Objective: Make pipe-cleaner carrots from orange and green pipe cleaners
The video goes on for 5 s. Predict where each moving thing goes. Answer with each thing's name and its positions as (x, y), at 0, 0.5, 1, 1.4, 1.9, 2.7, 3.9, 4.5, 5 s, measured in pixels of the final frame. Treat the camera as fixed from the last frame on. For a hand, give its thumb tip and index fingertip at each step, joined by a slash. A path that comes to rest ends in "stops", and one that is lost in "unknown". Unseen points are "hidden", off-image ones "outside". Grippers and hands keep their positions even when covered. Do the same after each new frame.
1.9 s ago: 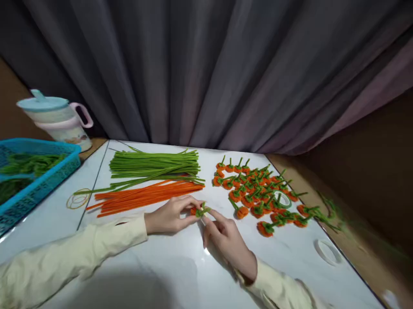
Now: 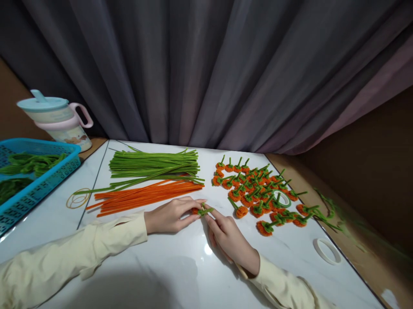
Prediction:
orange pipe-cleaner carrot with green stem: (199, 211) (198, 208) (199, 211) (202, 210) (197, 202) (200, 223) (202, 223) (203, 219) (202, 223)
thin wooden stick: (227, 245) (225, 245) (227, 243) (226, 243) (226, 241) (218, 249) stops
left hand: (198, 218)/(205, 211) (199, 215)/(206, 204) (198, 214)/(206, 208) (195, 216)/(205, 216) (195, 202)/(198, 201) (198, 219)/(193, 217) (199, 221)/(198, 225) (200, 223)/(201, 218) (205, 214)/(204, 218)
right hand: (207, 215)/(198, 209) (209, 220)/(205, 230) (206, 217)/(197, 221) (206, 215)/(198, 217) (206, 214)/(200, 207) (211, 227)/(203, 225) (213, 229)/(203, 229) (213, 224)/(206, 227) (212, 225)/(205, 229)

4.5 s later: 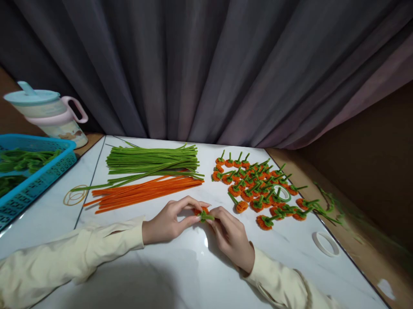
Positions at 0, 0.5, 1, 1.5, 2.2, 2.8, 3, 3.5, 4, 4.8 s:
orange pipe-cleaner carrot with green stem: (203, 215) (202, 218) (201, 221) (204, 215) (205, 215) (203, 218) (204, 221) (206, 227) (204, 223) (209, 219)
left hand: (200, 218)/(201, 213) (205, 210)/(204, 213) (200, 211)/(199, 219) (206, 202)/(196, 215) (206, 217)/(203, 212) (203, 211)/(203, 209) (205, 214)/(202, 214) (210, 222)/(203, 221) (206, 223)/(202, 224) (201, 221)/(209, 223)
right hand: (213, 219)/(206, 223) (212, 220)/(205, 224) (213, 220)/(206, 226) (215, 217)/(210, 222) (209, 215)/(212, 223) (216, 223)/(206, 214) (219, 226)/(207, 216) (215, 235)/(207, 227) (220, 228)/(211, 234) (217, 215)/(224, 233)

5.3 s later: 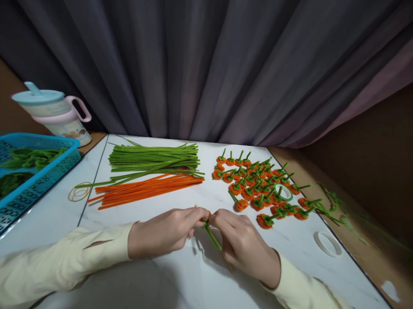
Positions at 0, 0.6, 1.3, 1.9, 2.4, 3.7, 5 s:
orange pipe-cleaner carrot with green stem: (206, 221) (206, 212) (206, 212) (203, 220) (202, 219) (200, 210) (196, 239)
left hand: (192, 226)/(204, 229) (202, 201)/(201, 210) (204, 211)/(202, 218) (203, 215)/(196, 224) (206, 211)/(198, 220) (203, 219)/(201, 209) (199, 240)/(200, 234)
right hand: (220, 227)/(213, 235) (218, 215)/(217, 225) (218, 219)/(212, 227) (220, 223)/(207, 227) (221, 221)/(208, 226) (202, 214)/(206, 223) (199, 243)/(205, 249)

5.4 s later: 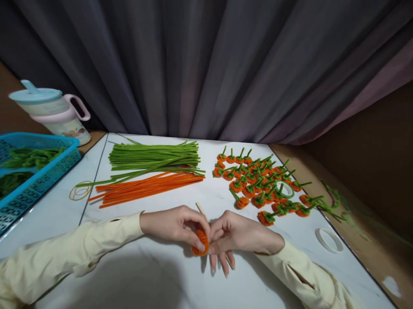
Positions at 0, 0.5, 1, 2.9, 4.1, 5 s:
orange pipe-cleaner carrot with green stem: (201, 244) (203, 243) (205, 227) (208, 276) (211, 224) (212, 228)
left hand: (207, 254)/(208, 246) (213, 248)/(209, 246) (212, 225)/(210, 222) unknown
right hand: (206, 254)/(202, 258) (215, 249)/(210, 256) (216, 237)/(214, 248) (228, 301)/(219, 305) (210, 235)/(207, 247) (209, 235)/(202, 252)

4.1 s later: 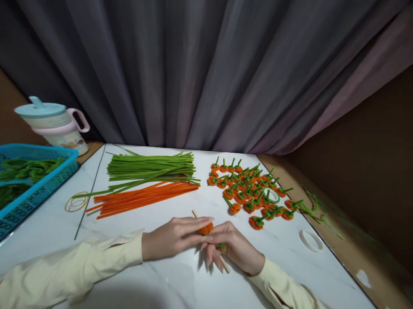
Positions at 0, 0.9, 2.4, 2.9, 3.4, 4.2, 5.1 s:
orange pipe-cleaner carrot with green stem: (206, 229) (208, 232) outside outside (192, 307) (166, 270) (177, 273)
left hand: (202, 241)/(215, 221) (197, 243)/(214, 225) outside outside outside (165, 283)/(172, 281) (172, 284)/(178, 263)
right hand: (207, 239)/(204, 251) (205, 238)/(199, 256) outside (201, 308)/outside (202, 299)/(197, 297) (180, 276)/(179, 279) (180, 279)/(184, 260)

